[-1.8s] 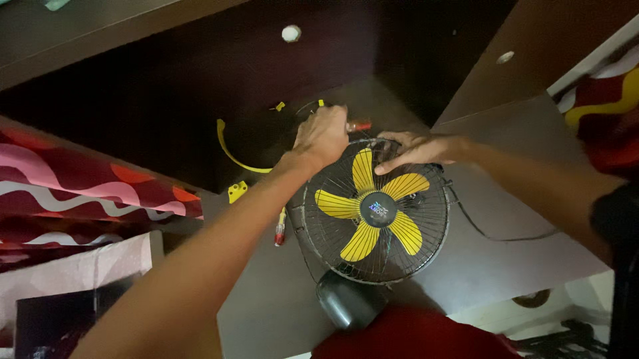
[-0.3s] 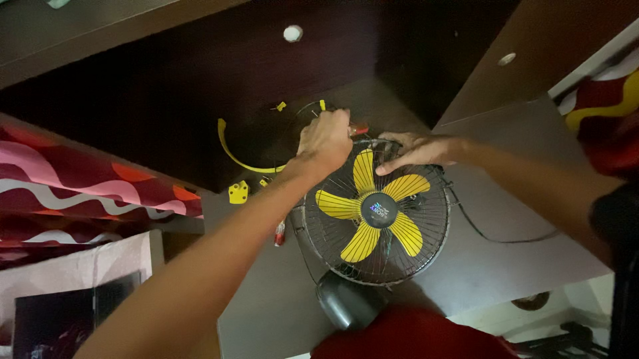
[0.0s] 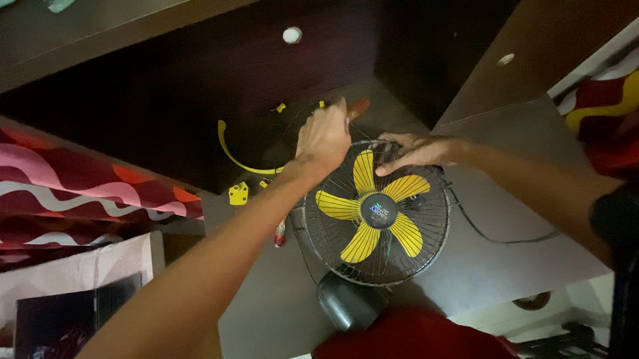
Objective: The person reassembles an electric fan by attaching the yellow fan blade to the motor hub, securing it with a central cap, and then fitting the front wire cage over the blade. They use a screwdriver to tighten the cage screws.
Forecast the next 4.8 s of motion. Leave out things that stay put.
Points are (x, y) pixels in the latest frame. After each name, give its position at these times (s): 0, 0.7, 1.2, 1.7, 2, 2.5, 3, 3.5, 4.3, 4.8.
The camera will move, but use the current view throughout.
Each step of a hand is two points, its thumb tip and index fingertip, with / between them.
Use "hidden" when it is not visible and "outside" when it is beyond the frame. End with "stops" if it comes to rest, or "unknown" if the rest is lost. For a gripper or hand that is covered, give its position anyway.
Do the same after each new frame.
screwdriver with red-orange handle: (351, 115) (353, 120) (348, 135) (352, 137) (346, 140) (352, 137) (350, 115) (349, 133) (351, 106) (353, 115)
left hand: (347, 121)/(343, 119) (342, 126)/(343, 124) (341, 136)/(340, 135) (343, 144)/(347, 140) (347, 140)/(334, 138) (350, 141)/(341, 141) (346, 120)/(338, 123) (346, 133)/(336, 133) (346, 116)/(337, 115) (348, 121)/(340, 122)

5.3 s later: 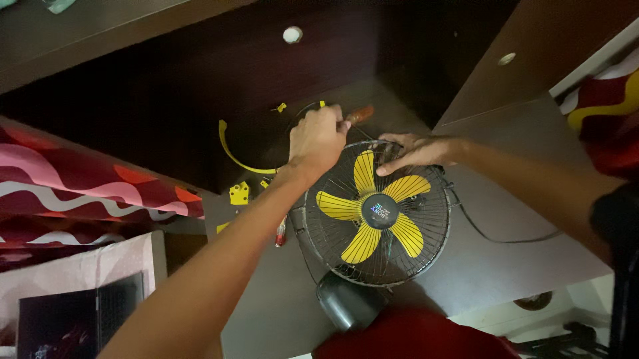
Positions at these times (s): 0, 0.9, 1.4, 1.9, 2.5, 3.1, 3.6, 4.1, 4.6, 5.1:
screwdriver with red-orange handle: (351, 120) (351, 110) (350, 129) (355, 136) (355, 136) (353, 132) (356, 136) (352, 136) (349, 126) (339, 134)
left hand: (347, 123)/(339, 124) (346, 120)/(338, 123) (345, 134)/(338, 138) (351, 140)/(344, 140) (350, 139)/(344, 140) (349, 135)/(341, 137) (350, 138)/(342, 142) (348, 136)/(338, 137) (347, 123)/(336, 119) (325, 127)/(320, 135)

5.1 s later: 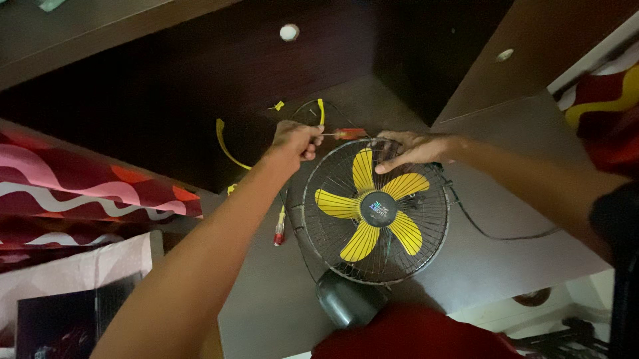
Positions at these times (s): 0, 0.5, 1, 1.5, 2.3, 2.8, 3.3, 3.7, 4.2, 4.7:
screwdriver with red-orange handle: (337, 135) (340, 129) (335, 117) (341, 115) (345, 129) (344, 128) (345, 126) (345, 129) (342, 119) (340, 121)
left hand: (323, 128)/(318, 136) (321, 126)/(319, 134) (317, 117)/(316, 126) (328, 110)/(325, 119) (335, 118)/(329, 124) (334, 115)/(328, 121) stops

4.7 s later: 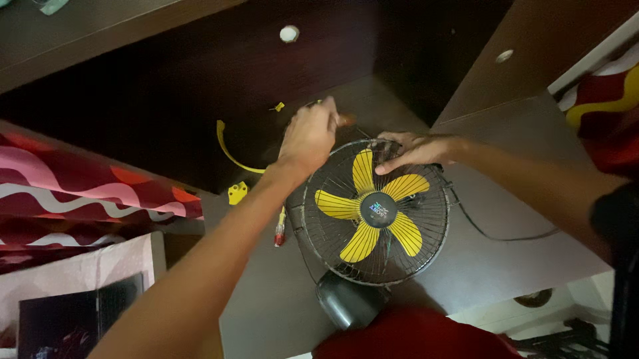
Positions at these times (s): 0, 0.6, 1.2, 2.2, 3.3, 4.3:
screwdriver with red-orange handle: (340, 121) (346, 133) (347, 132) (351, 131) stops
left hand: (335, 115)/(329, 117) (335, 126)/(338, 128) (336, 127)/(337, 127) (335, 122)/(339, 124) (340, 130)/(345, 129) (340, 128)/(345, 123)

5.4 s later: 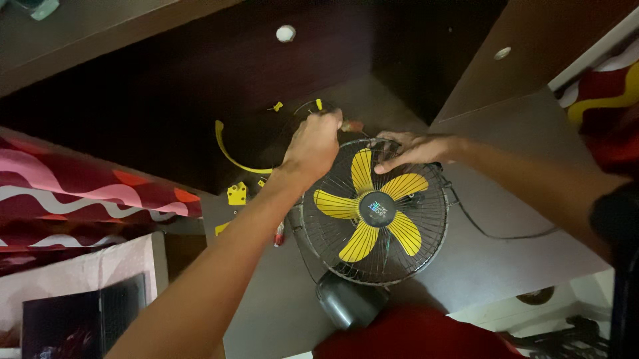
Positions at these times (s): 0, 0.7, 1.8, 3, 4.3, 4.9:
screwdriver with red-orange handle: (345, 126) (347, 125) (329, 155) (348, 153) (342, 145) (343, 151)
black wire-cage fan with yellow blades: (376, 208) (377, 209) (375, 216) (373, 222) stops
left hand: (328, 130)/(335, 124) (334, 130)/(337, 120) (320, 175)/(318, 176) (339, 167)/(331, 172) (334, 161)/(328, 167) (335, 164)/(329, 169)
right hand: (378, 174)/(376, 154) (378, 173)/(374, 153) (380, 183)/(377, 153) (377, 212)/(381, 156) stops

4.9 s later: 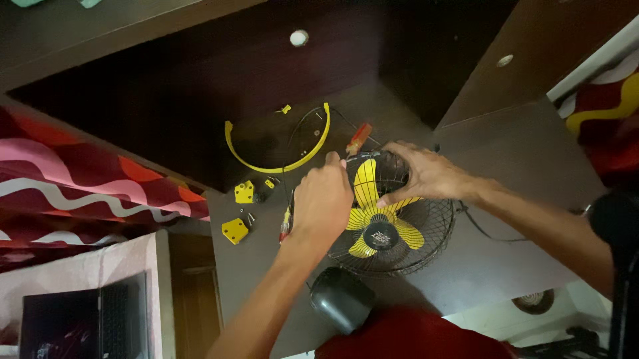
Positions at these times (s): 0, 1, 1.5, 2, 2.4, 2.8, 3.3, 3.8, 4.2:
screwdriver with red-orange handle: (351, 150) (346, 152) (347, 158) (348, 158) (348, 158) (343, 129) (347, 153) stops
left hand: (344, 162)/(337, 168) (338, 168)/(331, 173) (340, 174)/(334, 180) (340, 174)/(334, 180) (340, 173)/(334, 180) (334, 145)/(328, 153) (338, 163)/(332, 166) stops
right hand: (383, 210)/(387, 154) (381, 210)/(374, 152) (381, 207)/(369, 151) (383, 208)/(373, 154) (380, 209)/(381, 147) (380, 211)/(384, 149) stops

